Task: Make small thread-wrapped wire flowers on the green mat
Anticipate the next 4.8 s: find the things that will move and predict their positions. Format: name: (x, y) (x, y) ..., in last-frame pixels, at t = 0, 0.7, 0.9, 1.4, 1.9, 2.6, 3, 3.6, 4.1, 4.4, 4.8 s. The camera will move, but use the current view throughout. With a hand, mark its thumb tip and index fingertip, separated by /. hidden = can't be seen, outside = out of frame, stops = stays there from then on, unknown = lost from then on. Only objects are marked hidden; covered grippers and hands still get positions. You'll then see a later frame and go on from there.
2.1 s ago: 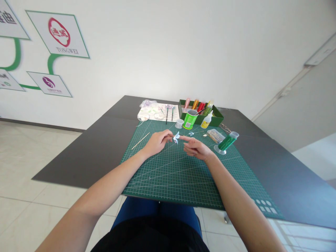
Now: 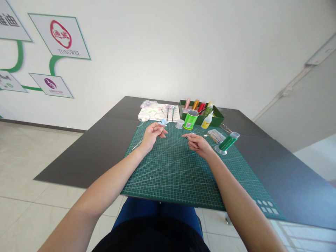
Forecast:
light blue thread-wrapped wire flower: (164, 122) (164, 122) (164, 122) (164, 122) (163, 122) (171, 129) (173, 131) (171, 130) (173, 131) (170, 127) (167, 126)
left hand: (164, 128)/(163, 129) (165, 128)/(164, 129) (165, 128)/(163, 129) (165, 128)/(163, 128) (164, 127)/(163, 128) (170, 133)/(170, 133) (173, 135)/(171, 135) (171, 133)/(170, 134) (173, 136)/(171, 136) (170, 132)/(169, 133) (168, 131)/(167, 131)
right hand: (187, 138)/(183, 137) (185, 138)/(183, 138) (186, 137)/(184, 137) (186, 138)/(184, 137) (189, 137)/(186, 135) (189, 133)/(188, 129) (174, 141)/(171, 133) (179, 138)/(174, 141) (175, 142)/(176, 128) (172, 147)/(167, 139) (176, 143)/(173, 147)

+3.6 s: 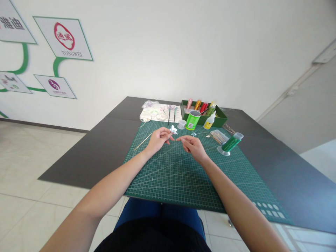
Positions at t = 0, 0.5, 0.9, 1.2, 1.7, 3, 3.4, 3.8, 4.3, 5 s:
light blue thread-wrapped wire flower: (173, 130) (175, 132) (172, 127) (169, 126) (171, 128) (172, 133) (172, 135) (173, 138) (172, 142) (172, 142)
left hand: (173, 134)/(172, 135) (175, 136)/(173, 137) (172, 133)/(171, 133) (170, 132)/(169, 131) (172, 133)/(170, 133) (173, 137)/(169, 137) (172, 138)/(169, 139) (173, 140)/(170, 141) (170, 145)/(171, 146) (168, 145)/(169, 145)
right hand: (181, 139)/(176, 141) (177, 143)/(178, 129) (174, 147)/(169, 139) (178, 144)/(175, 147) (184, 136)/(183, 132) (176, 141)/(170, 141) (173, 142)/(169, 142) (172, 146)/(169, 145) (171, 153)/(168, 152) (171, 152)/(167, 149)

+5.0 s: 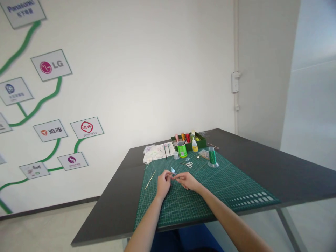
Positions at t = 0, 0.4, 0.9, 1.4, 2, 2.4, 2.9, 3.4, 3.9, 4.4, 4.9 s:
light blue thread-wrapped wire flower: (173, 172) (173, 171) (175, 173) (180, 175) (183, 177) (185, 178) (184, 177) (179, 172) (177, 171) (179, 174) (182, 178)
left hand: (171, 175)/(172, 175) (171, 174)/(172, 174) (172, 175)/(174, 176) (176, 176)/(178, 178) (178, 179)/(182, 180) (180, 179)/(183, 180) (180, 177)/(182, 178) (176, 174)/(177, 175) (174, 174)/(175, 175) (175, 177)/(177, 178) (177, 179)/(180, 180)
right hand: (175, 179)/(172, 180) (176, 178)/(173, 178) (177, 178)/(174, 178) (181, 172)/(177, 172) (181, 171)/(177, 170) (181, 167)/(178, 166) (183, 172)/(178, 171) (183, 178)/(179, 178) (185, 183)/(180, 185) (185, 180)/(179, 180) (184, 175)/(178, 174)

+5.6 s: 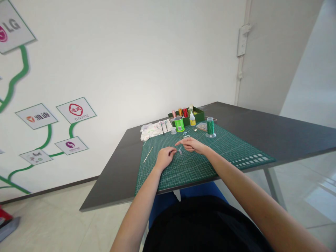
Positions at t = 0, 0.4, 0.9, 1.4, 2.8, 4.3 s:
right hand: (180, 142)/(176, 146) (179, 141)/(177, 147) (179, 141)/(177, 149) (178, 141)/(178, 150) (178, 142)/(180, 150) (178, 141)/(186, 148)

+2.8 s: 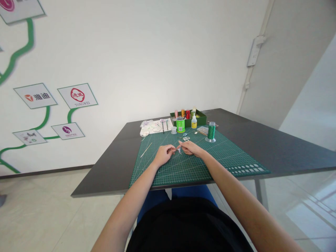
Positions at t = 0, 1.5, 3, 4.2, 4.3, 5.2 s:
light blue thread-wrapped wire flower: (179, 150) (177, 145) (172, 141) (169, 139) (169, 139) (176, 143)
left hand: (175, 150)/(177, 151) (175, 148)/(174, 149) (171, 144)/(171, 145) (168, 143)/(168, 143) (169, 144)/(169, 144) (174, 146)/(174, 147)
right hand: (178, 142)/(179, 150) (178, 141)/(184, 149) (178, 145)/(174, 137) (178, 143)/(176, 141) (179, 140)/(178, 136) (176, 151)/(173, 152)

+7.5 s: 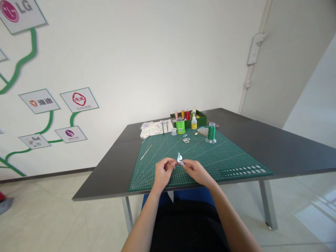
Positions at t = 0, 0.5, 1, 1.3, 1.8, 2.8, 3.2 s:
right hand: (181, 165)/(177, 167) (180, 169)/(175, 171) (182, 170)/(177, 172) (181, 170)/(179, 175) stops

